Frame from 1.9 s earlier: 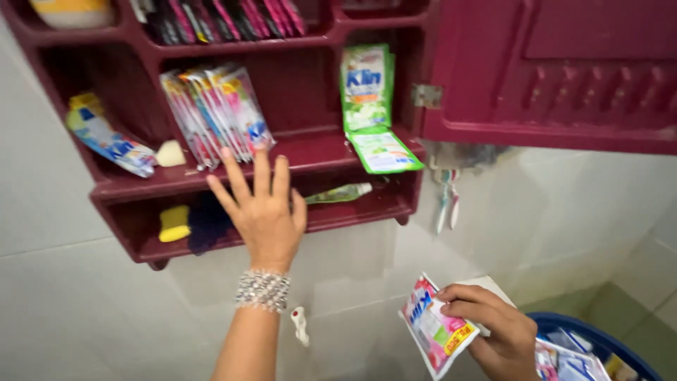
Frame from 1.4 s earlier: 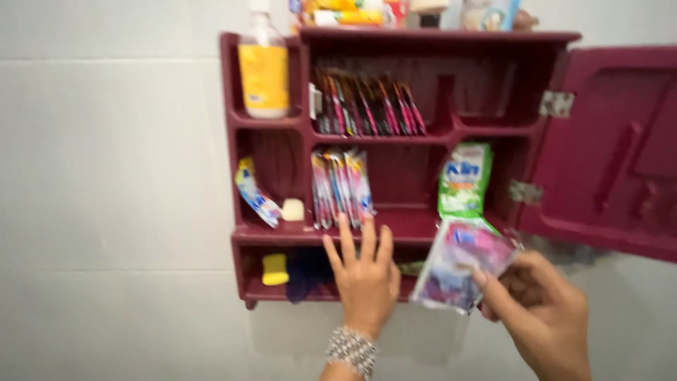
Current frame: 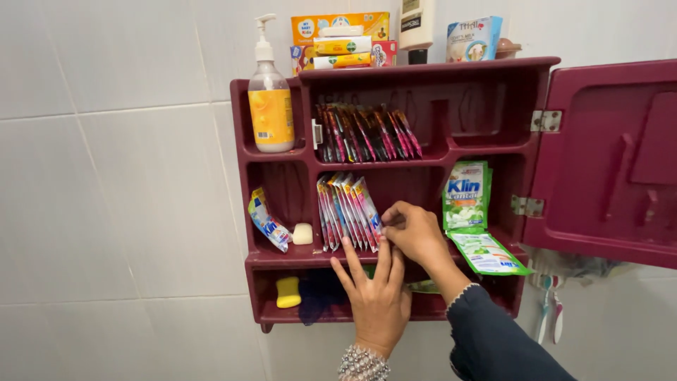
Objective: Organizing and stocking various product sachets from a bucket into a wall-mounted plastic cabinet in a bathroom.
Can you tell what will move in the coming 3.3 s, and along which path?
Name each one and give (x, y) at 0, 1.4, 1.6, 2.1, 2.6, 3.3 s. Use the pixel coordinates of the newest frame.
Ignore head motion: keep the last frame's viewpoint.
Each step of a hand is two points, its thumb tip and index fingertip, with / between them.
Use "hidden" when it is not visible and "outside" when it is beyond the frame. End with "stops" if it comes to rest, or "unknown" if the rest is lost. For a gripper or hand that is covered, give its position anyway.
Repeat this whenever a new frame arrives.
green So Klin sachet strip: (472, 217) (470, 201) (466, 199) (466, 200) (463, 199) (464, 191)
right hand: (388, 231)/(384, 224) (489, 203)/(501, 175) (485, 201)/(503, 171) (481, 209)/(494, 200) (476, 220)/(489, 208) (452, 230)/(444, 213)

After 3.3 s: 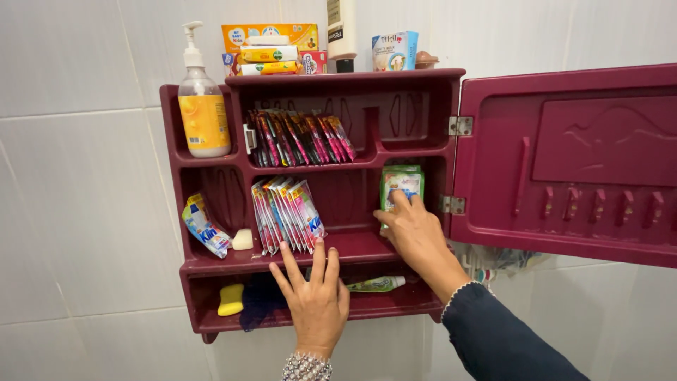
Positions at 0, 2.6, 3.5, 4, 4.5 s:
green So Klin sachet strip: (402, 193) hidden (418, 208) stops
pink So Klin sachet: hidden hidden outside (512, 351) (405, 315)
right hand: (387, 230)/(380, 213) outside outside outside/(543, 380) (427, 343)/(424, 341)

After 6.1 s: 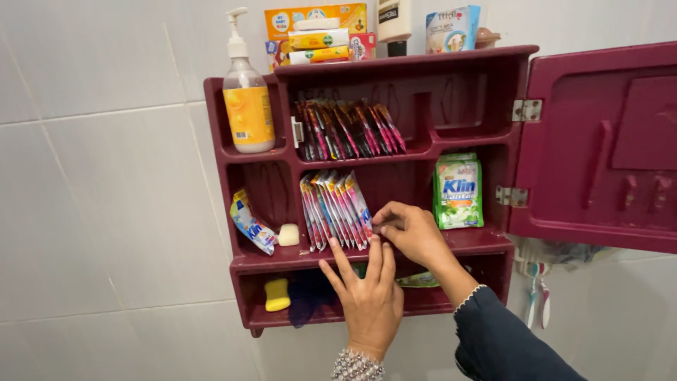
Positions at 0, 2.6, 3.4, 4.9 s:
pink So Klin sachet: hidden outside (523, 357) (369, 212)
right hand: (382, 230)/(375, 225) outside (539, 320)/(541, 310) (382, 243)/(381, 233)

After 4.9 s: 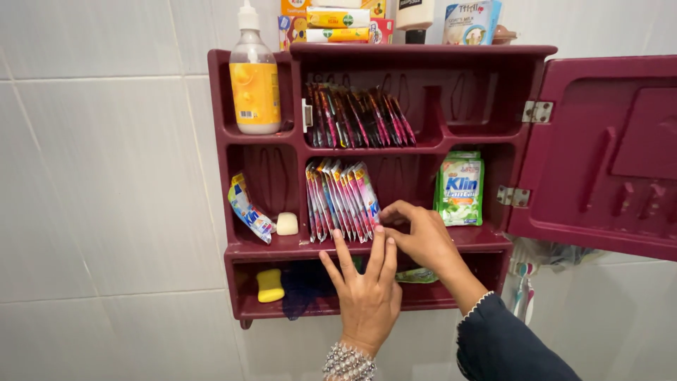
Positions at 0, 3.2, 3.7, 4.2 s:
right hand: (380, 229)/(379, 220) outside outside outside

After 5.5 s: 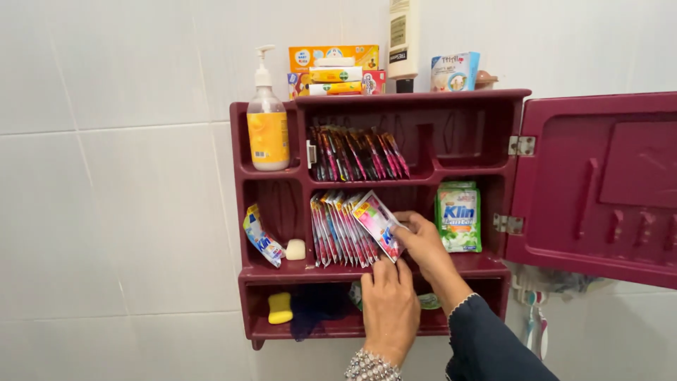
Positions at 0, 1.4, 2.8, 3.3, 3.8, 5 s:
yellow and blue So Klin sachet: hidden hidden outside outside outside (384, 229)
right hand: (393, 228)/(392, 217) (384, 231)/(386, 234) outside outside outside (399, 254)/(393, 241)

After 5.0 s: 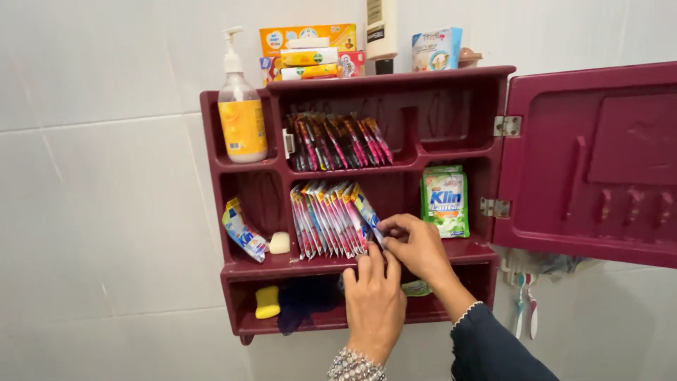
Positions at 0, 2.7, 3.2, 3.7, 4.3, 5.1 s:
black and yellow Royale sachet: hidden outside outside (584, 355) (411, 162) (382, 147)
right hand: (386, 240)/(379, 228) outside outside (629, 378)/(627, 374) (435, 170)/(435, 164) (398, 150)/(386, 140)

